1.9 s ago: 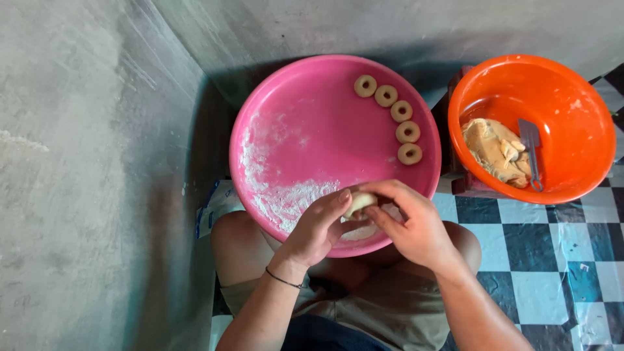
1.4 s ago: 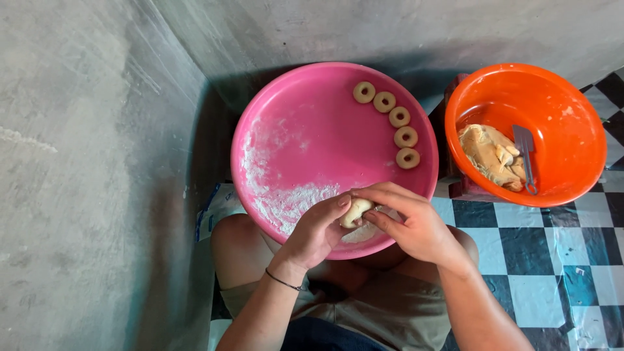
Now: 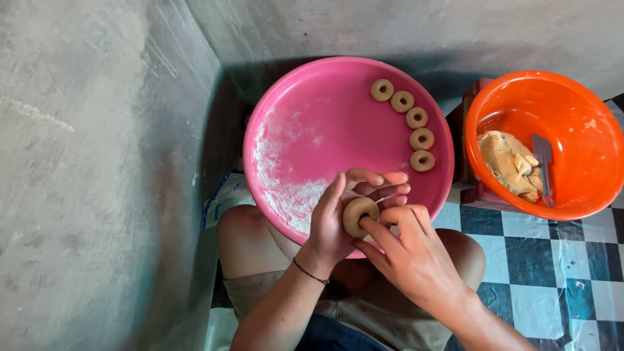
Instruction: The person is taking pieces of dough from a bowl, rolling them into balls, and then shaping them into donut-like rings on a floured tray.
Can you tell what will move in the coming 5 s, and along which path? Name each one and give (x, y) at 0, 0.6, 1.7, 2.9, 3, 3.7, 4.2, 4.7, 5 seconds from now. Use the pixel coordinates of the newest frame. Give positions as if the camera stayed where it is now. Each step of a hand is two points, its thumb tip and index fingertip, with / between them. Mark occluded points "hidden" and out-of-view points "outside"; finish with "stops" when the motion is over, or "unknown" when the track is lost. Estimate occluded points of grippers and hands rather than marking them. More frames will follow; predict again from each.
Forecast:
dough ring: (361, 216) (354, 201) (377, 224) (397, 287) (392, 295) (400, 298) (424, 254) (405, 200) (398, 181)
left hand: (340, 172)/(376, 181) (349, 185)/(363, 190) (372, 199)/(401, 170) (378, 258)/(420, 233) (379, 258)/(425, 258) (398, 279)/(433, 238) (421, 212)/(467, 203) (397, 174)/(424, 146) (387, 159)/(412, 127)
right hand: (362, 245)/(359, 222) (363, 228)/(356, 203) (377, 245)/(380, 207) (384, 302)/(405, 259) (380, 315)/(399, 265) (385, 324)/(407, 266) (401, 276)/(425, 230) (411, 223)/(448, 185) (400, 209)/(406, 179)

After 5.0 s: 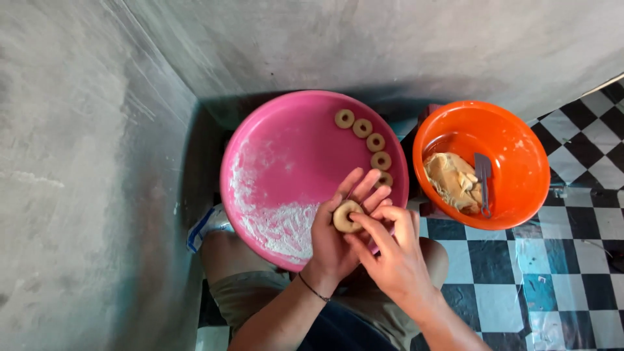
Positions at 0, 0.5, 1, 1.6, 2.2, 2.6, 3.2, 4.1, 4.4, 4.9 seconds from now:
dough ring: (348, 216) (347, 214) (336, 216) (333, 207) (330, 213) (330, 220) (326, 221) (331, 222) stops
left hand: (340, 198)/(360, 171) (336, 187)/(363, 175) (335, 197)/(358, 185) (322, 187)/(347, 187) (325, 193)/(342, 185) (324, 197)/(340, 202) (319, 200)/(336, 202) (326, 203)/(350, 191) (316, 200)/(336, 198) (325, 196)/(339, 200)
right hand: (351, 240)/(353, 216) (366, 241)/(380, 238) (343, 238)/(341, 218) (332, 231)/(335, 210) (337, 233)/(332, 215) (333, 248)/(333, 225) (332, 246)/(329, 221) (338, 239)/(335, 226) (336, 246)/(333, 219) (346, 245)/(332, 220)

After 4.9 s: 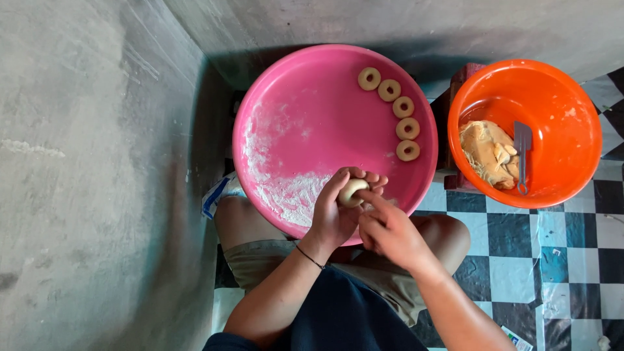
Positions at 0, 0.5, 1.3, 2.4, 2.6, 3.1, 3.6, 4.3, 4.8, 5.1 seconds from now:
dough ring: (354, 193) (357, 195) (357, 198) (358, 205) (372, 211) (365, 208) (358, 201) (351, 195) (347, 202) (331, 190)
left hand: (347, 170)/(362, 174) (355, 175)/(358, 168) (357, 184)/(362, 171) (359, 186)/(364, 179) (374, 204)/(386, 183) (349, 183)/(367, 184) (352, 190)/(357, 165) (363, 193)/(355, 168) (337, 174)/(348, 153) (324, 164)/(344, 158)
right hand: (368, 223)/(353, 196) (364, 223)/(358, 202) (359, 237)/(356, 202) (371, 234)/(348, 206) (383, 228)/(363, 212) (378, 220)/(365, 213) (377, 203)/(386, 187) (393, 200)/(390, 184) (343, 207)/(354, 193) (345, 234)/(346, 204)

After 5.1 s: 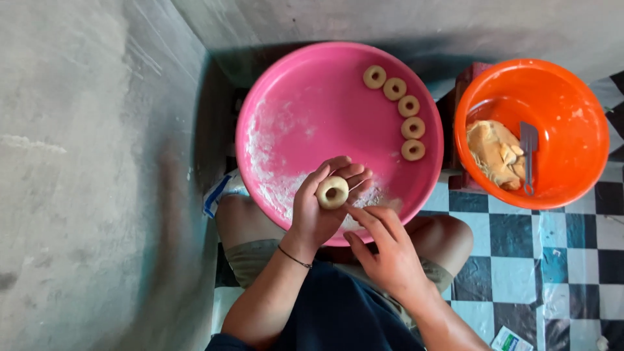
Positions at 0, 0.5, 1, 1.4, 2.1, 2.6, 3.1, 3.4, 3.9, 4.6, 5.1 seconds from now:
dough ring: (332, 192) (342, 201) (364, 214) (359, 211) (365, 217) (355, 210) (348, 210) (341, 195) (357, 207) (367, 190) (355, 200)
left hand: (325, 166)/(346, 160) (337, 168)/(359, 175) (353, 186)/(381, 172) (349, 187)/(373, 168) (350, 187)/(379, 171) (343, 190)/(357, 163) (338, 182)/(354, 178) (328, 166)/(342, 145) (347, 179)/(369, 152) (375, 211)/(367, 159) (373, 223)/(378, 181)
right hand: (347, 237)/(348, 207) (345, 218)/(343, 204) (349, 226)/(368, 193) (346, 234)/(368, 186) (357, 235)/(360, 195) (352, 225)/(360, 209) (340, 224)/(348, 211) (356, 222)/(373, 189) (345, 228)/(364, 181) (387, 186)/(375, 173) (385, 191)/(366, 179)

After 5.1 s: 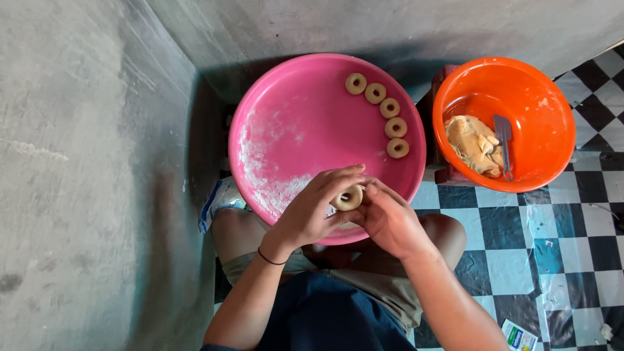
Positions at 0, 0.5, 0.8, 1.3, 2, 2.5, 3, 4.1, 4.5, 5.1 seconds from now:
dough ring: (346, 197) (343, 194) (343, 134) (330, 89) (344, 77) stops
large lump of dough: (474, 145) (474, 145) (474, 145) (474, 145) (474, 145) (474, 145) (460, 140) (450, 144) (475, 138) (473, 137)
left hand: (364, 217)/(365, 177) (344, 218)/(334, 178) (340, 225)/(342, 207) (338, 229)/(342, 218) (281, 177)/(308, 170) (452, 196)/(460, 177) (494, 183)/(488, 179) (504, 179)/(501, 176) (499, 180)/(496, 175) (501, 182)/(492, 179)
right hand: (374, 187)/(355, 177) (339, 195)/(338, 174) (341, 138)/(337, 127) (332, 87)/(330, 82) (302, 162)/(294, 150) (477, 158)/(474, 164) (459, 148)/(481, 122) (445, 134)/(439, 118) (482, 119)/(465, 117) (480, 126)/(484, 117)

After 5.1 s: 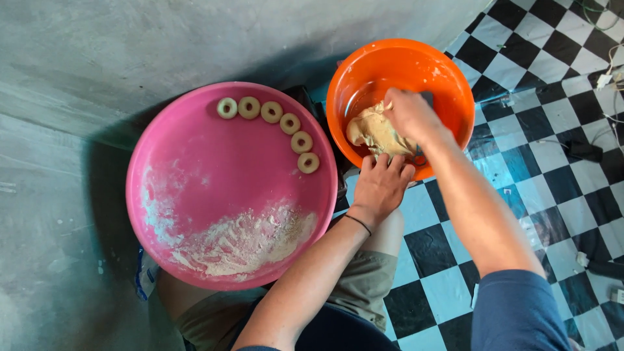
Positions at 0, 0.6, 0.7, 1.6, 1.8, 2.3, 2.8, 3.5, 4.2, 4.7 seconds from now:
small piece of dough: (389, 106) (385, 166) hidden hidden hidden (205, 230) hidden hidden (257, 228) hidden
left hand: (409, 174)/(401, 173) (345, 160)/(362, 154) (314, 164)/(341, 150) (167, 246)/(201, 189) (178, 226)/(197, 201) (179, 220)/(206, 217) (183, 229)/(220, 189) (215, 211)/(246, 187) (242, 214)/(261, 196) (240, 198)/(253, 178)
right hand: (385, 116)/(387, 106) (384, 143)/(388, 134) (337, 186)/(343, 164) (169, 299)/(159, 236) (175, 258)/(164, 211) (197, 199)/(184, 161) (176, 277)/(169, 224) (214, 192)/(228, 143) (261, 191)/(253, 164) (220, 201)/(212, 175)

